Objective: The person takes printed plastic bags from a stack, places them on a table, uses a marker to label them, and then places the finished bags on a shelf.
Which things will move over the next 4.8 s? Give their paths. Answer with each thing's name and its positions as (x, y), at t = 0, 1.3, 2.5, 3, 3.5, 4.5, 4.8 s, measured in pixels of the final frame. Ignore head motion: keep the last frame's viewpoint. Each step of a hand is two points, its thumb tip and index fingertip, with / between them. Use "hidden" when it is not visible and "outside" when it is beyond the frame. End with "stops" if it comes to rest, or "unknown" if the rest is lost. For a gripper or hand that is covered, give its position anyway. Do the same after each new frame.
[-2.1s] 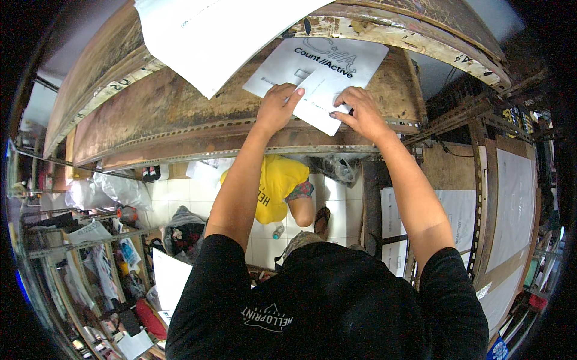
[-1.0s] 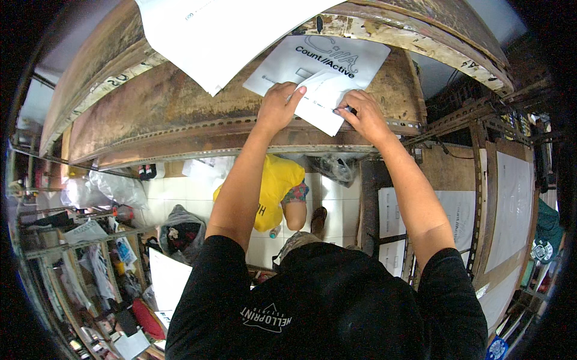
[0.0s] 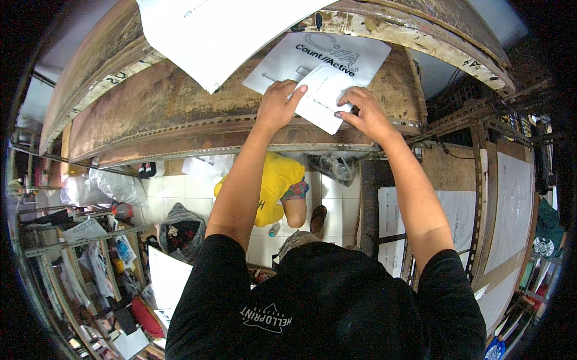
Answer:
left hand: (305, 87)/(297, 94) (307, 88)/(300, 92) (311, 94)/(302, 92) (306, 89)/(300, 91) (309, 92)/(301, 91) (315, 111)/(307, 90) (298, 108)/(305, 95)
right hand: (340, 115)/(345, 105) (339, 104)/(346, 102) (338, 84)/(342, 82) (339, 111)/(343, 105) (340, 84)/(344, 82) (337, 89)/(341, 87) (381, 77)/(371, 83)

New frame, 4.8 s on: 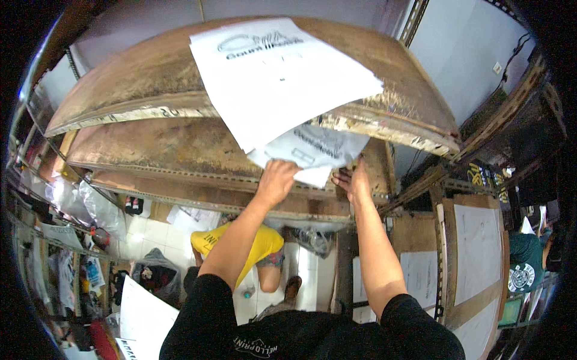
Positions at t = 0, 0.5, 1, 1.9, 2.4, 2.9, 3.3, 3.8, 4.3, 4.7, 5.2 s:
stack of white printed plastic bags: (311, 151) (317, 221) (198, 223) (276, 58) (285, 58) (341, 156) stops
left hand: (292, 179)/(299, 169) (316, 272)/(328, 259) (318, 296)/(317, 281) (286, 75)/(287, 67) (322, 57)/(317, 36) (388, 324)/(387, 317) (422, 318)/(426, 311) (416, 323)/(424, 314) outside/(358, 357) outside outside
right hand: (361, 158)/(352, 163) (329, 173)/(326, 155) (192, 102)/(188, 91) (322, 41)/(327, 21) (356, 337)/(372, 322) outside outside outside outside (356, 357)/(354, 350) (444, 330)/(441, 320)

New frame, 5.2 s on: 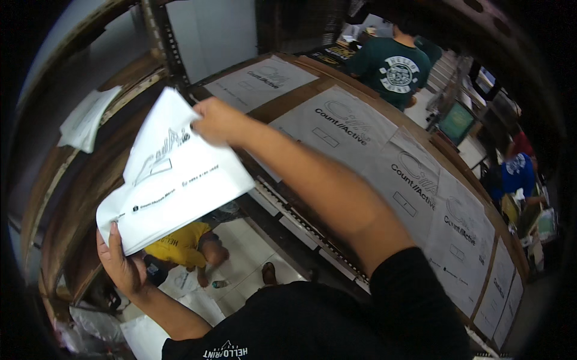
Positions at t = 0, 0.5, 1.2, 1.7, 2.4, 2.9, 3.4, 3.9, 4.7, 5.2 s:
stack of white printed plastic bags: (171, 175) (328, 105) (375, 167) (373, 170) (383, 173) (392, 174) (380, 172) (379, 168) stops
left hand: (114, 228)/(112, 211) (272, 116)/(276, 109) (334, 176)/(329, 143) (312, 159)/(313, 135) (373, 201)/(371, 194) (373, 199)/(370, 193) (376, 202)/(373, 195) stops
right hand: (195, 125)/(194, 126) (383, 91)/(382, 84) (415, 175)/(425, 160) (414, 187)/(416, 174) (388, 219)/(389, 204) (405, 225)/(395, 211) (398, 209)/(398, 203) (392, 219)/(397, 208) (393, 230)/(399, 208) (395, 201)/(397, 200)

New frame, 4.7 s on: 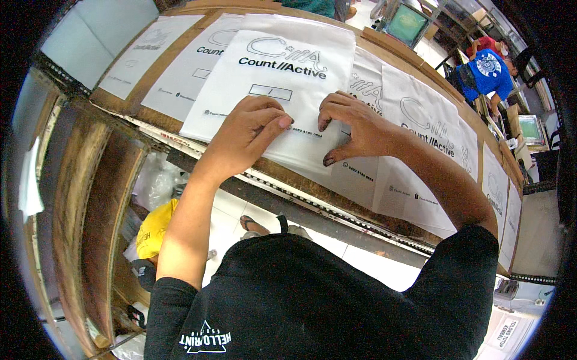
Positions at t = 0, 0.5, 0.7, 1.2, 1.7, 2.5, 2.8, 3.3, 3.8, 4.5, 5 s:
left hand: (288, 124)/(284, 122) (287, 128)/(282, 123) (289, 133)/(285, 124) (289, 135)/(283, 127) (271, 106)/(267, 101) (275, 109)/(271, 105) (275, 108)/(271, 107) (276, 109)/(273, 106) (276, 108)/(272, 107) stops
right hand: (326, 160)/(326, 128) (317, 121)/(323, 117) (316, 120)/(320, 118) (315, 112)/(326, 116) (336, 67)/(339, 74) (313, 101)/(325, 102) (322, 132)/(332, 117) (321, 125)/(326, 117) (322, 152)/(330, 131) (314, 98)/(323, 93) (319, 139)/(325, 127)

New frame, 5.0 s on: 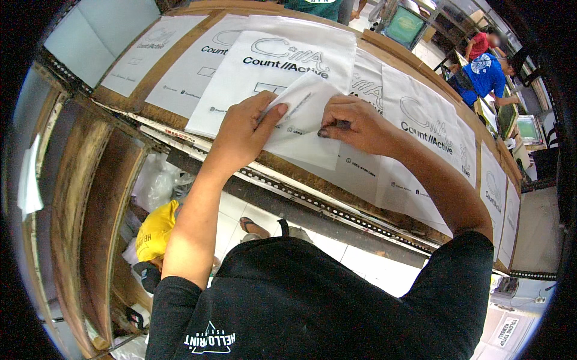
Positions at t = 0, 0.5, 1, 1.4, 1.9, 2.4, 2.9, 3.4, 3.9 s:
stack of white printed plastic bags: (277, 85) (277, 83) (278, 81) (271, 81) (274, 86) (276, 91) (287, 87) (324, 96) (237, 90)
left hand: (284, 107)/(278, 108) (284, 108)/(278, 107) (286, 108)/(278, 108) (283, 108)/(274, 108) (286, 107)/(276, 108) (284, 107)/(275, 109) (285, 106)/(278, 109) (276, 107)/(270, 105) (290, 138)/(295, 125)
right hand: (322, 136)/(327, 125) (324, 125)/(332, 112) (322, 117)/(327, 112) (327, 112)/(334, 103) (325, 137)/(330, 126) (323, 108)/(329, 95) (324, 142)/(328, 130) (343, 49)/(348, 73) (335, 39)/(337, 38)

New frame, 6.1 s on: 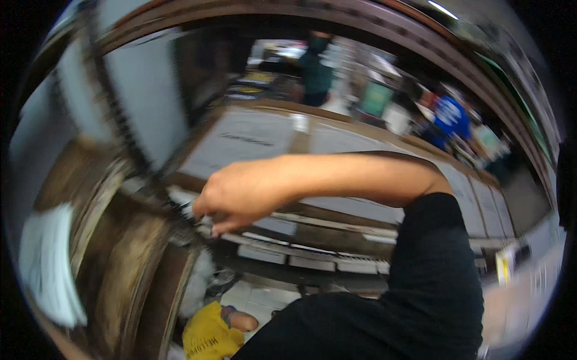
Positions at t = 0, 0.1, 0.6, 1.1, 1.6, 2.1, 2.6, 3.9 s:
stack of white printed plastic bags: (50, 265) (53, 253) (105, 283) (110, 316) (110, 316) (110, 316) hidden hidden
white printed plastic bag: (239, 142) (239, 142) (239, 142) (239, 142) (239, 142) (220, 147) (376, 196) (517, 301)
left hand: (62, 294)/(52, 293) (127, 286)/(112, 279) (161, 233)/(148, 226) (211, 175)/(192, 161) (217, 185)/(202, 174) (215, 179)/(207, 175) (410, 247)/(417, 230) (470, 289)/(473, 279)
right hand: (224, 236)/(212, 216) (296, 253)/(288, 235) (384, 262)/(373, 248) (442, 263)/(437, 256) (445, 262)/(441, 255) (423, 266)/(417, 258) (390, 166)/(367, 163) (516, 327)/(517, 325)

